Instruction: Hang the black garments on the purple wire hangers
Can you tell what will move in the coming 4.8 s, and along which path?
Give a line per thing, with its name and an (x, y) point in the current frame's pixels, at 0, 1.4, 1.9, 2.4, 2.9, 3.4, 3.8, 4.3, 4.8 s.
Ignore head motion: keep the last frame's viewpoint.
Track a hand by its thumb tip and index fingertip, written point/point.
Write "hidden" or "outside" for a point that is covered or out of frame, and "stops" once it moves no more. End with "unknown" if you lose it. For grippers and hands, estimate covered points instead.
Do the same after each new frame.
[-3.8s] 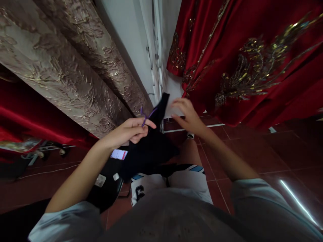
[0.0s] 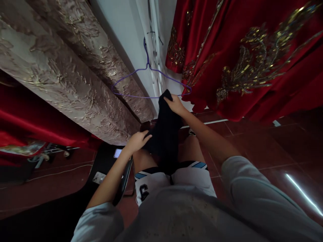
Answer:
black garment: (164, 131) (168, 110) (168, 111) (169, 105) (136, 148) (152, 108) (158, 110) (164, 108) (162, 104)
purple wire hanger: (149, 72) (153, 67) (143, 74) (135, 71) (114, 112) (174, 59) (160, 69) stops
left hand: (151, 138)/(149, 139) (131, 82)/(131, 89) (132, 88)/(133, 87) (133, 84)/(132, 90) (131, 90)/(137, 98) unknown

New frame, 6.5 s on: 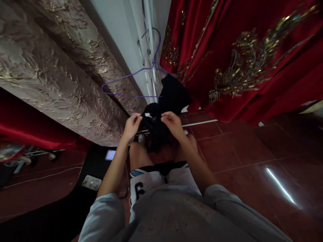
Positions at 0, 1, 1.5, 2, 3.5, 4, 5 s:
black garment: (164, 111) (153, 123) (170, 109) (164, 111) (160, 111) (158, 106) (155, 106)
purple wire hanger: (153, 69) (159, 71) (154, 67) (152, 68) (143, 70) stops
left hand: (142, 115)/(141, 118) (125, 101)/(127, 98) (131, 87)/(127, 83) (132, 83)/(128, 80) (151, 124)/(153, 120) (153, 129)/(149, 126) (165, 132)/(164, 134)
right hand: (161, 118)/(160, 116) (170, 101)/(175, 106) unknown

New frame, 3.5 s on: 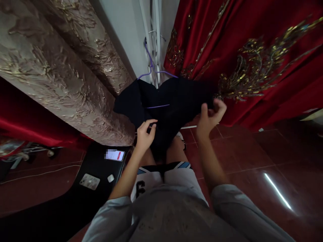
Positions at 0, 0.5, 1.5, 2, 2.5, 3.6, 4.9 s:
black garment: (164, 113) (162, 108) (159, 107) (165, 111) (175, 105) (158, 136) (171, 113)
left hand: (155, 125)/(157, 122) (157, 131)/(153, 127) (167, 134)/(166, 136) (167, 99)/(166, 99) (130, 110)/(131, 116) (144, 141)/(144, 142) (134, 82)/(132, 83)
right hand: (205, 106)/(208, 107) (161, 136)/(161, 135) (169, 95)/(167, 101) (167, 99)/(169, 106) (163, 126)/(165, 129) (159, 102)/(155, 101) unknown

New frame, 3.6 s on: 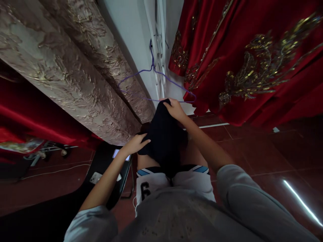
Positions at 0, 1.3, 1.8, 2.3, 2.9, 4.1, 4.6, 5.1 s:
black garment: (164, 134) (176, 111) (176, 101) (175, 113) (152, 161) (165, 111) (167, 107) (167, 106)
purple wire hanger: (153, 73) (159, 70) (158, 62) (153, 73) (143, 114) (169, 70) stops
left hand: (150, 140)/(150, 141) (140, 82)/(138, 83) (139, 86)/(140, 88) (135, 92)/(137, 88) (151, 95)/(147, 106) (146, 126)/(145, 124) (166, 138)/(165, 135) (169, 135)/(169, 138)

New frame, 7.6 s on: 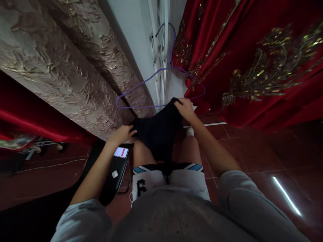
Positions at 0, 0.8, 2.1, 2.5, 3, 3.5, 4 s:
black garment: (160, 131) (158, 125) (174, 113) (183, 97) (149, 152) (153, 115) (171, 116)
purple wire hanger: (169, 71) (169, 71) (172, 65) (210, 21) (156, 119) (128, 73) (157, 66)
left hand: (136, 130)/(134, 133) (117, 111)/(121, 111) (134, 91)/(137, 90) (139, 80)/(138, 69) (154, 128)/(158, 125) (106, 88)/(103, 81) (148, 105)/(142, 93)
right hand: (175, 100)/(177, 105) (186, 102)/(192, 109) unknown

